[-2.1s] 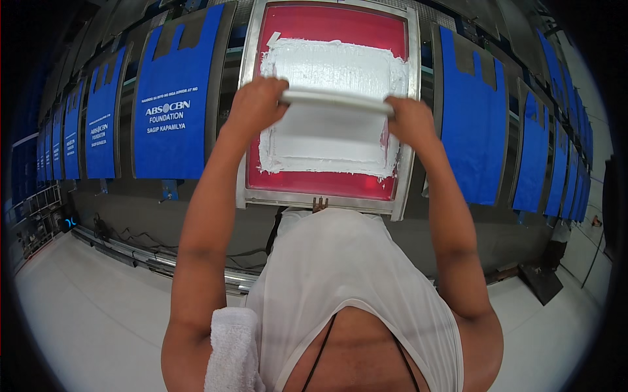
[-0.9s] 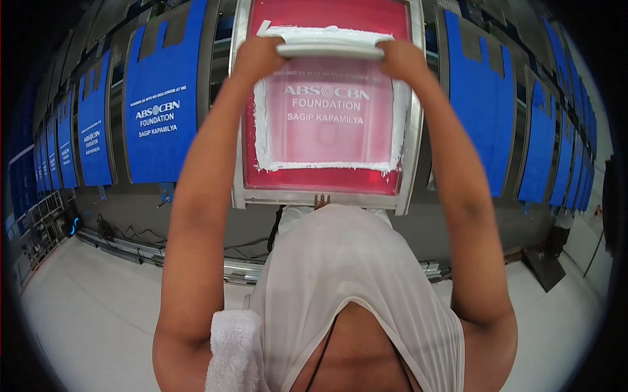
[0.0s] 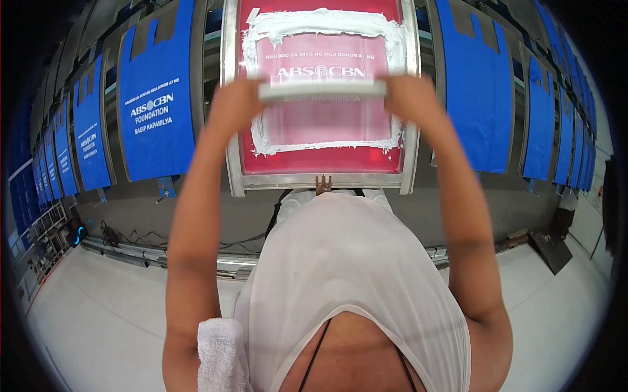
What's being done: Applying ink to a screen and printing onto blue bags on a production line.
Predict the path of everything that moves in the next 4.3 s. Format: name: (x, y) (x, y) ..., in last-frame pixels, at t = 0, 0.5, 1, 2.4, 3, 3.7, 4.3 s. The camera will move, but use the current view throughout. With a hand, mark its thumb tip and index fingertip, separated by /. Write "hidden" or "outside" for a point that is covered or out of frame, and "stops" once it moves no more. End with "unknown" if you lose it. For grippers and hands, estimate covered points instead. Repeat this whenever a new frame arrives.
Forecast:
metal-handled squeegee: (323, 92) (321, 35) (312, 7) (331, 109) (341, 113) (342, 100) (353, 107)
aluminium-framed red printing screen: (323, 78) (323, 78) (323, 78) (325, 82) (332, 80) (336, 78) (336, 72)
left hand: (270, 107)/(266, 89) (275, 48)/(271, 34) (312, 188)/(302, 194) (257, 148)/(248, 153) (250, 132)/(244, 125) (256, 118)/(249, 113) (267, 123)/(248, 114)
right hand: (393, 102)/(377, 84) (380, 45)/(372, 33) (381, 9)/outside (395, 122)/(394, 109) (400, 124)/(402, 110) (401, 108)/(400, 98) (401, 115)/(403, 104)

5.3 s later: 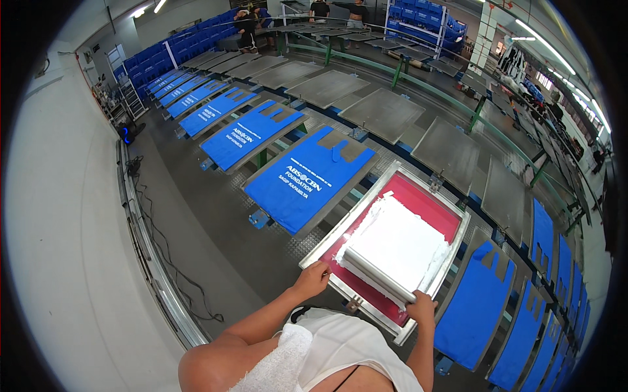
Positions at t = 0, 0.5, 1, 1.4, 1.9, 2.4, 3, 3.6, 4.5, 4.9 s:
metal-handled squeegee: (379, 274) (375, 276) (372, 281) (378, 282) (394, 277) (405, 244) (397, 265) (379, 245) (381, 283) (371, 296)
left hand: (328, 274)/(328, 271) (336, 295)/(331, 292) (346, 267)/(356, 251) (352, 269)/(356, 262) (368, 261)/(372, 255) (379, 230)/(385, 222) (362, 275)/(370, 262) (361, 272)/(361, 258) (350, 268)/(357, 263) (338, 283)/(346, 279)
right hand: (407, 305)/(412, 295) (406, 308)/(411, 298) (405, 308)/(406, 300) (404, 308)/(405, 299) (420, 306)/(422, 298) (433, 267)/(432, 260) (433, 266)/(428, 259) (407, 222)/(398, 220) (410, 309)/(410, 300) (395, 325)/(395, 314)

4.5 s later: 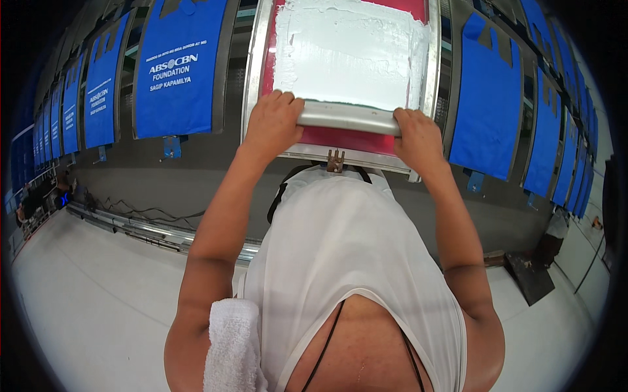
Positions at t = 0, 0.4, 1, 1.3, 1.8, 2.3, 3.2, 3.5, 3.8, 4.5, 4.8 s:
metal-handled squeegee: (347, 117) (346, 135) (348, 22) (345, 139) (349, 25) (353, 55) outside (337, 48) (347, 134) (335, 88) (408, 115)
aluminium-framed red printing screen: (348, 57) (348, 57) (348, 57) (348, 57) (348, 57) (348, 57) (344, 62) (341, 60) (346, 56) (337, 58) (409, 76)
left hand: (295, 121)/(297, 110) (296, 144)/(301, 133) (312, 26)/(307, 15) (297, 139)/(303, 123) (313, 31)/(307, 19) (305, 61)/(308, 48) (340, 178)/(338, 191) (342, 171)/(336, 188) (340, 165)/(334, 182) (236, 105)/(237, 101) (295, 109)/(288, 103)
right hand: (406, 133)/(401, 121) (396, 155)/(390, 140) (399, 41)/(393, 30) (396, 150)/(386, 131) (405, 47)/(394, 33) (398, 75)/(393, 64) outside (382, 62)/(369, 44) (374, 143)/(363, 124) (404, 105)/(404, 96) (467, 140)/(467, 128)

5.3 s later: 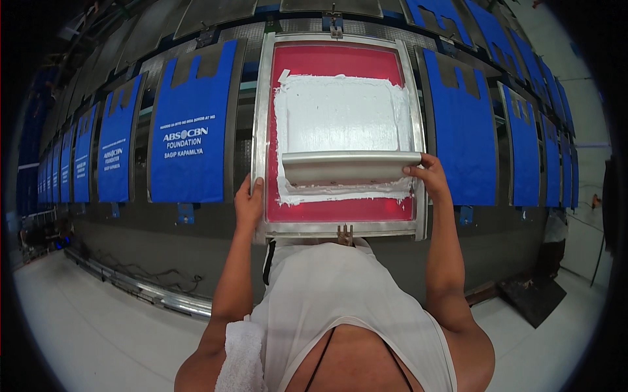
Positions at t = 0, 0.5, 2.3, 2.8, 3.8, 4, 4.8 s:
metal-handled squeegee: (350, 167) (343, 151) (347, 199) (339, 93) (339, 123) (345, 208) (332, 68)
left hand: (259, 178)/(254, 172) (256, 162)/(251, 160) (300, 212)/(302, 198) (303, 104)/(296, 94) (303, 137)/(292, 123) (299, 212)/(303, 195) (316, 183)/(307, 181)
right hand: (405, 171)/(405, 160) (399, 157)/(398, 147) (400, 211)/(391, 197) (386, 102)/(378, 92) (395, 134)/(384, 121) (397, 209)/(386, 195) (386, 71)/(377, 61)

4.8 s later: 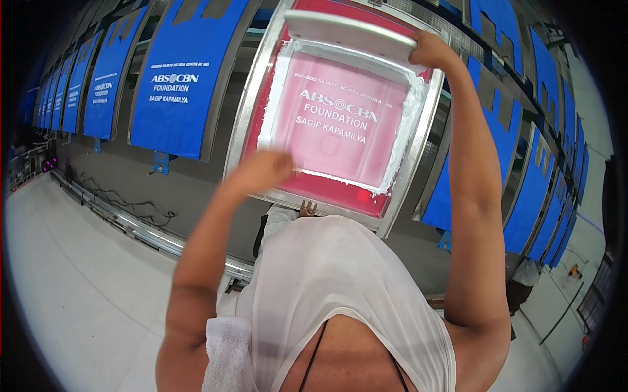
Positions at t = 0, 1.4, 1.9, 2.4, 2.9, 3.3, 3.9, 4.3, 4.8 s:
metal-handled squeegee: (351, 36) (324, 146) (367, 160) (462, 193) (459, 182) (456, 194) (478, 143) (459, 227) (462, 190)
aluminium-framed red printing screen: (337, 110) (342, 115) (376, 129) (471, 170) (466, 169) (473, 171) stops
left hand: (292, 164)/(284, 158) (264, 173)/(260, 173) (247, 143)/(240, 130) (397, 179)/(388, 165) (401, 167)/(388, 153) (420, 190)/(412, 170) (447, 139)/(455, 130) (429, 224)/(436, 215) (429, 188)/(439, 177)
right hand: (413, 59)/(407, 44) (386, 173)/(391, 164) (427, 184)/(430, 172) (494, 213)/(494, 203) (492, 203)/(492, 192) (488, 215)/(489, 205) (497, 167)/(497, 156) (482, 236)/(481, 224) (484, 204)/(484, 193)

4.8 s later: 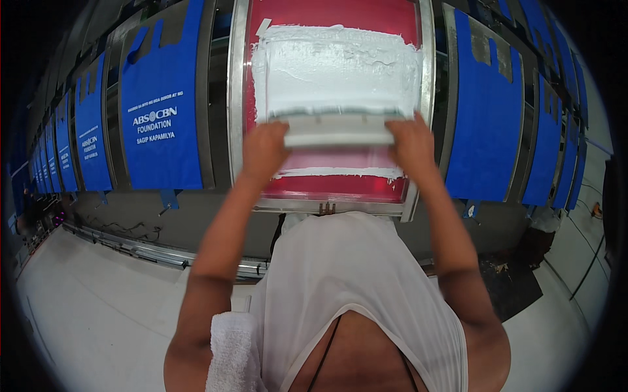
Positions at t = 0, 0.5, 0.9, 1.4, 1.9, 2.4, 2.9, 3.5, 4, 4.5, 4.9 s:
metal-handled squeegee: (339, 131) (338, 188) (337, 48) (338, 142) (322, 16) (314, 15) (333, 189) (336, 137) (383, 151) (477, 160) (474, 146)
aluminium-framed red printing screen: (334, 98) (334, 98) (334, 98) (334, 98) (334, 98) (330, 97) (332, 92) (334, 93) (377, 104) (471, 127) (469, 122)
left hand: (282, 145)/(286, 127) (280, 193)/(285, 175) (291, 60)/(282, 45) (282, 148)/(286, 132) (275, 43)/(257, 16) (332, 217)/(332, 225) (336, 213)/(332, 224) (289, 180)/(280, 182) (267, 163)/(256, 150) (412, 161)/(398, 149) (409, 147)/(391, 135)
right hand: (398, 141)/(389, 125) (400, 190)/(388, 173) (402, 64)/(390, 48) (399, 154)/(390, 137) (406, 28)/(394, 14) (374, 24)/(357, 8) (367, 198)/(354, 179) (403, 154)/(405, 139) (453, 165)/(453, 152) (512, 177)/(511, 167) (510, 166)/(508, 155)

